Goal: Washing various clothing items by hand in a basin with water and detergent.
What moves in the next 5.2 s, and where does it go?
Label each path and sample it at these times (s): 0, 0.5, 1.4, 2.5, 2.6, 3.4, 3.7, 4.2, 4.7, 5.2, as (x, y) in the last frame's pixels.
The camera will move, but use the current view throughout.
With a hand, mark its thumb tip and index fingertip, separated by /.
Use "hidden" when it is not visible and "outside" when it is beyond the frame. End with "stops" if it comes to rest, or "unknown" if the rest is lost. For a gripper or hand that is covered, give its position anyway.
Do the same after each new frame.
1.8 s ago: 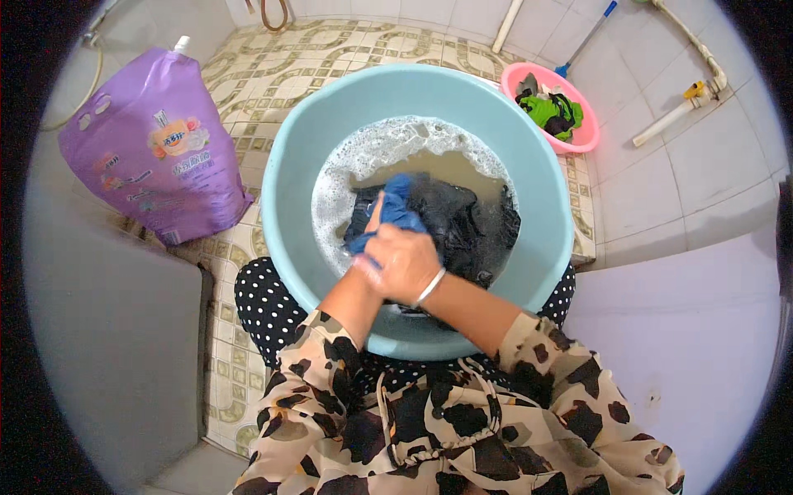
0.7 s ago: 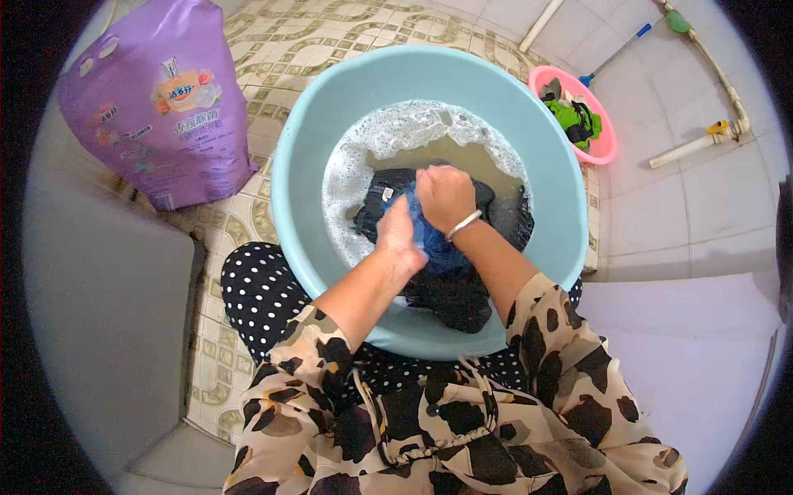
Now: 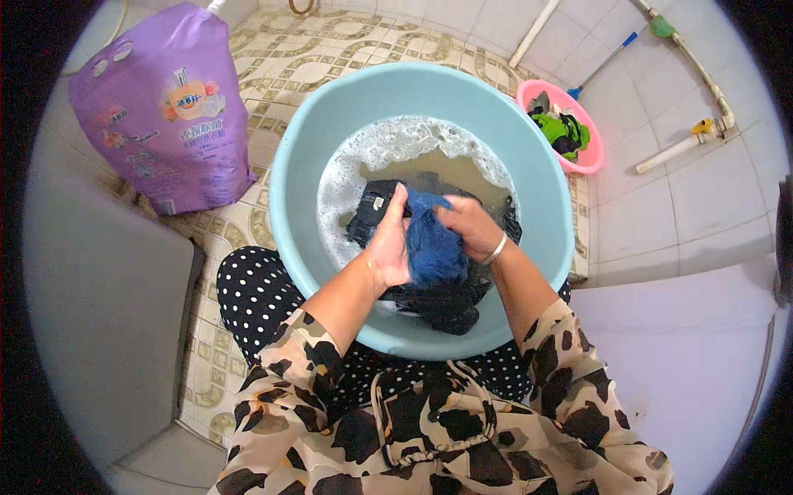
blue cloth garment: (434, 241) (424, 227) (426, 242) (438, 246) (435, 244) (437, 220) (441, 238) (424, 229) (458, 205) (422, 229)
left hand: (409, 186)/(457, 209) (375, 186)/(391, 178) (406, 188)/(420, 203) (402, 179)/(420, 203) (401, 177)/(421, 202) (390, 181)/(411, 178) (394, 197)/(404, 204) (390, 171)/(413, 186) (409, 208)/(409, 192) (393, 188)/(412, 189)
right hand: (434, 213)/(421, 213) (468, 243)/(460, 230) (424, 188)/(430, 196) (450, 198)/(456, 195) (447, 199)/(450, 197) (469, 194)/(462, 179) (376, 214)/(385, 217) (423, 208)/(423, 193) (517, 160)/(518, 145) (419, 199)/(416, 192)

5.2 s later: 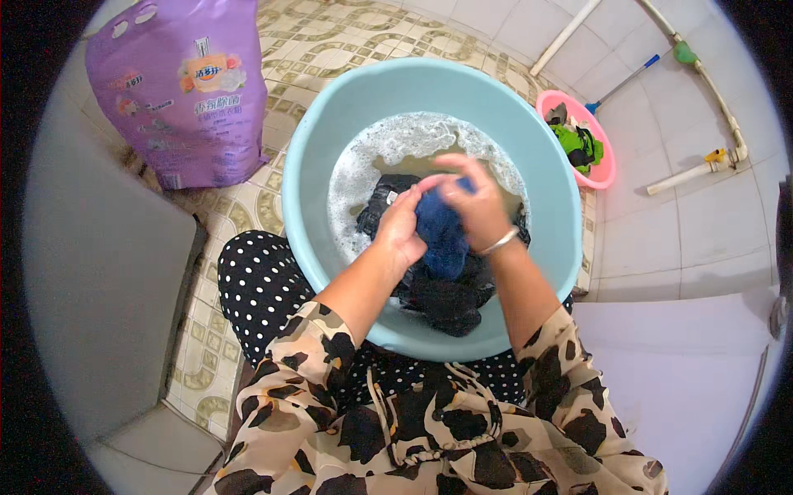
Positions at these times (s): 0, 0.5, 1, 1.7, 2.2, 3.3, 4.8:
blue cloth garment: (442, 228) (427, 235) (442, 223) (431, 214) (441, 211) (426, 215) (477, 220)
left hand: (416, 182)/(435, 186) (403, 189)/(416, 198) (442, 172)/(444, 155) (394, 171)/(404, 153) (423, 194)/(433, 194) (414, 176)/(438, 186) (417, 169)/(410, 167)
right hand: (445, 197)/(442, 190) (406, 194)/(413, 202) (460, 204)/(466, 215) (474, 233)/(469, 211) (412, 191)/(418, 194) (433, 210)/(435, 187) (532, 212)/(548, 187)

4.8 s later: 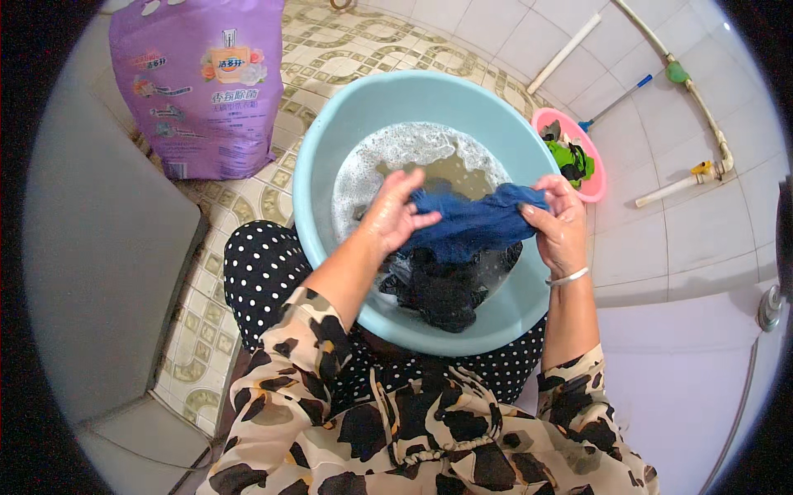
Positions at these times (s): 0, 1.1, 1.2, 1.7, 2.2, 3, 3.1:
blue cloth garment: (473, 220) (439, 220) (431, 219) (440, 203) (496, 187) (409, 205) (414, 208)
left hand: (419, 172)/(410, 172) (401, 177)/(398, 135) (398, 183)/(400, 136) (384, 175)/(394, 129) (420, 190)/(423, 156) (395, 180)/(414, 189) (402, 183)/(420, 190)
right hand: (525, 211)/(540, 189) (473, 278)/(462, 245) (467, 282)/(453, 246) (530, 193)/(529, 175) (626, 135)/(620, 114) (406, 191)/(408, 183) (407, 190)/(411, 185)

